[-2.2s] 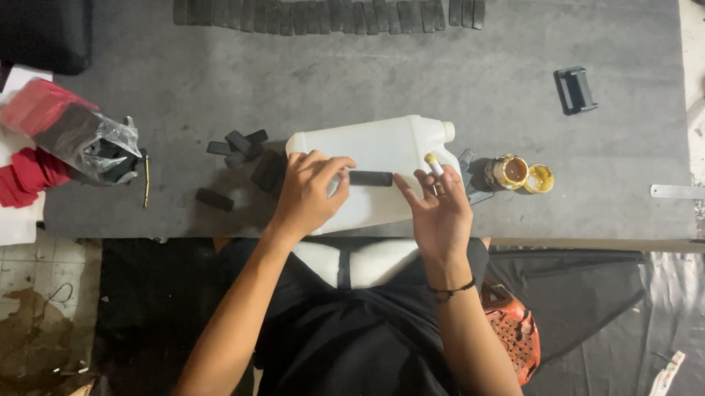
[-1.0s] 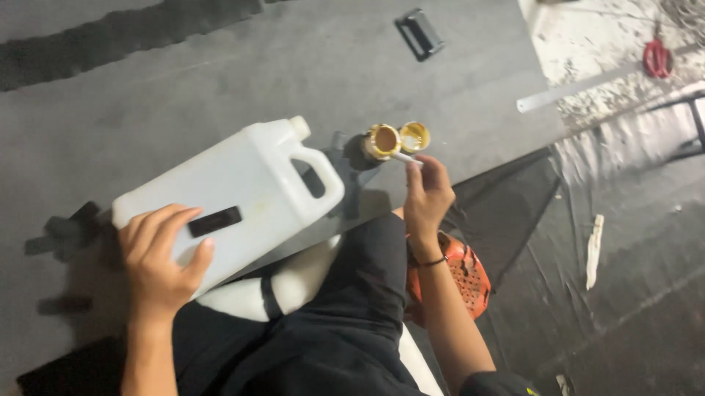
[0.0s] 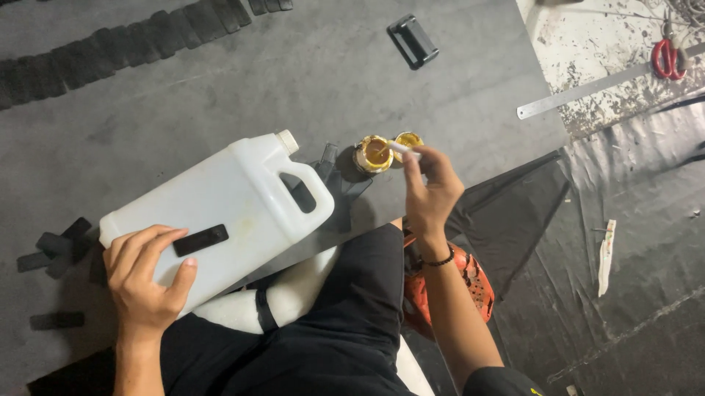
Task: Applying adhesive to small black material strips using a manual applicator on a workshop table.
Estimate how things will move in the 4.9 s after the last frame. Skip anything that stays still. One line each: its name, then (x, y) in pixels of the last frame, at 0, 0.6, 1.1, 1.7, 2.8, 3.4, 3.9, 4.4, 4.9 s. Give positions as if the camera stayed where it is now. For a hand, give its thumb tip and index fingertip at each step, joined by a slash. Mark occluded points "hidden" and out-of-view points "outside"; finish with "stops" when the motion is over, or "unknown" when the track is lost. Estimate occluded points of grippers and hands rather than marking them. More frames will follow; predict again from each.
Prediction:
white glue applicator stick: (402, 150) (394, 176) (388, 176) (385, 179) (209, 242) (196, 237) (212, 244) (209, 244) (199, 232)
small black strip: (201, 240) (200, 239) (200, 242) (191, 244) stops
left hand: (189, 255)/(184, 234) (184, 260)/(187, 235) (191, 256)/(188, 236) (187, 255)/(178, 234) (188, 256)/(172, 231) stops
right hand: (408, 154)/(412, 148) (404, 177)/(403, 176) (395, 178)/(401, 171) (400, 191)/(408, 177) (224, 245)/(211, 242) (213, 239)/(195, 238) (229, 246)/(215, 247) (228, 247)/(213, 247) (217, 232)/(200, 233)

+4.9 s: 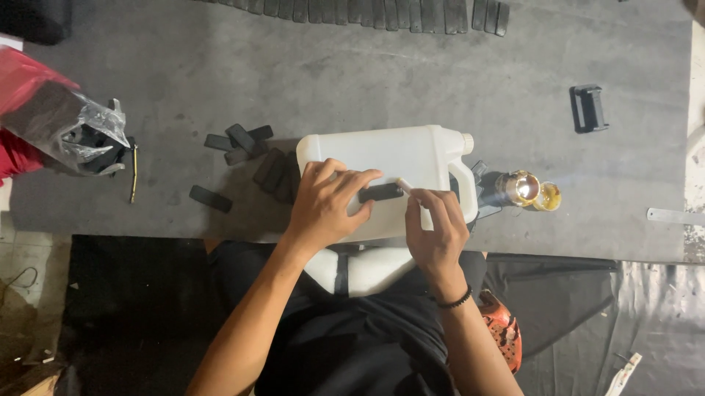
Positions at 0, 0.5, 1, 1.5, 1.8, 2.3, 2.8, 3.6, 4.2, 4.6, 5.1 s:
white glue applicator stick: (407, 188) (407, 200) (389, 206) (406, 198) (393, 203) (383, 214) (438, 213) (425, 230) (449, 211) (456, 195) (479, 208)
small black strip: (381, 192) (382, 195) (380, 197) (397, 186) (389, 189) (393, 204) (393, 204) (384, 218) (382, 205) (382, 198) (395, 183)
left hand: (369, 202)/(381, 175) (370, 207)/(382, 181) (359, 209)/(375, 182) (360, 208)/(375, 182) (366, 202)/(378, 172) (367, 201)/(378, 174) (368, 201)/(376, 178) (367, 199)/(378, 182) (355, 194)/(375, 190) (363, 208)/(376, 188) (380, 197)/(390, 174)
right hand: (418, 196)/(411, 190) (419, 209)/(413, 203) (397, 216)/(389, 211) (416, 207)/(413, 203) (401, 213)/(396, 207) (393, 224)/(393, 217) (458, 224)/(454, 217) (443, 230)/(420, 234) (464, 212)/(440, 211) (469, 197)/(450, 198) (493, 212)/(477, 216)

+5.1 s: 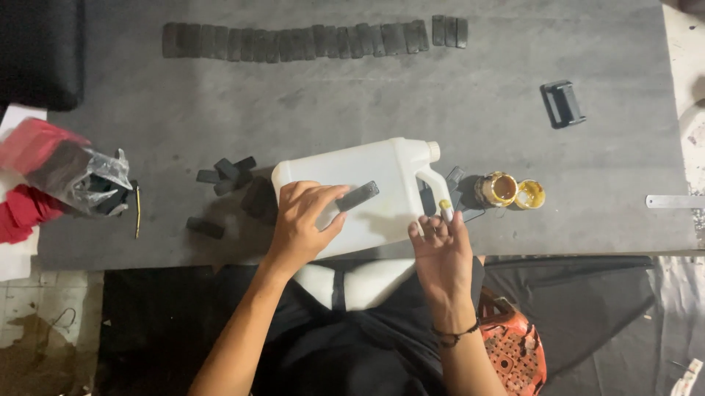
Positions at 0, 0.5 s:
small black strip: (357, 196) (403, 188)
left hand: (346, 211)/(349, 188) (390, 205)/(395, 183)
right hand: (460, 214)/(445, 220) (468, 226)/(461, 220)

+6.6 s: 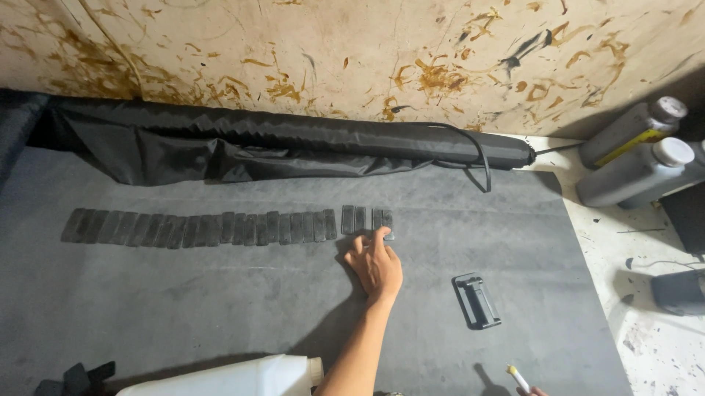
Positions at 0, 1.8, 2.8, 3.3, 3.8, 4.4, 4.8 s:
left hand: (381, 248)/(389, 235) (371, 240)/(372, 233) outside outside outside outside outside

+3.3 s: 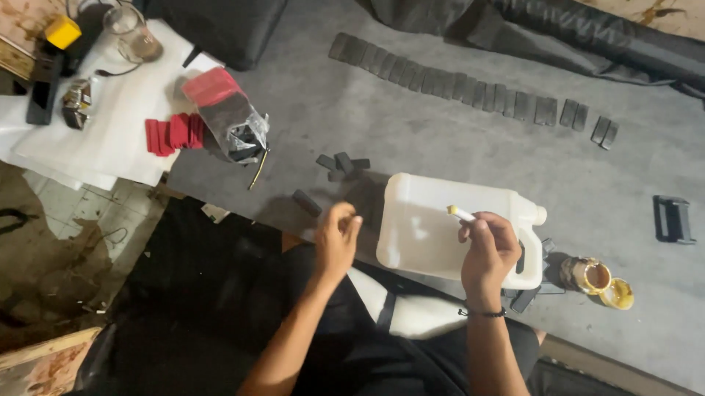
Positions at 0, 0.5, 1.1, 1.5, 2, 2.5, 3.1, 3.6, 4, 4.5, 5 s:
white glue applicator stick: (462, 215) (470, 221) (503, 261) (519, 280) (533, 292) (548, 297) (576, 311) (596, 312) (606, 308) (631, 292) (621, 282)
small black strip: hidden (356, 193) (459, 233) (468, 236) (471, 236) (477, 237) stops
left hand: (360, 218)/(354, 218) (353, 205)/(346, 204) (435, 237)/(440, 241) (449, 248)/(453, 238) (454, 245)/(459, 233) (463, 248)/(464, 229) (469, 243)/(463, 231) stops
right hand: (481, 221)/(479, 215) (489, 227)/(487, 221) (522, 276)/(518, 268) (536, 294)/(533, 288) (546, 303)/(543, 294) (566, 306)/(554, 297) (592, 322)/(579, 316) (606, 326)/(603, 320) (624, 324)/(613, 315) (638, 299)/(638, 294) (623, 282)/(624, 282)

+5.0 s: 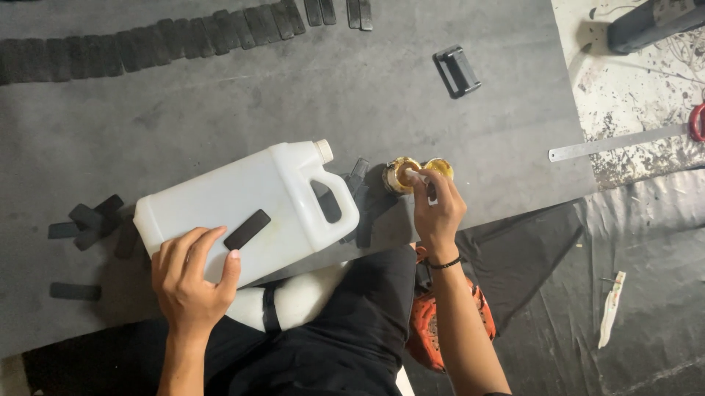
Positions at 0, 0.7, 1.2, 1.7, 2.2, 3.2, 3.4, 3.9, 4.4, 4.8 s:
white glue applicator stick: (415, 176) (431, 176) (510, 176) (413, 191) (470, 166) (248, 229) (237, 236) (234, 247) (237, 229) (225, 236)
small black strip: (247, 230) (245, 231) (244, 233) (243, 233) (240, 233) (229, 236) stops
left hand: (229, 249)/(224, 232) (226, 250)/(222, 232) (230, 253)/(220, 232) (227, 253)/(218, 232) (225, 252)/(218, 238) (222, 251)/(208, 252) stops
right hand: (416, 176)/(417, 175) (452, 173)/(440, 178) (531, 188)/(529, 173) (426, 186)/(424, 187) (492, 174)/(485, 166) (254, 229)/(246, 225) (247, 240)/(237, 237) (245, 247)/(235, 248) (246, 230)/(233, 229) (242, 236)/(227, 236)

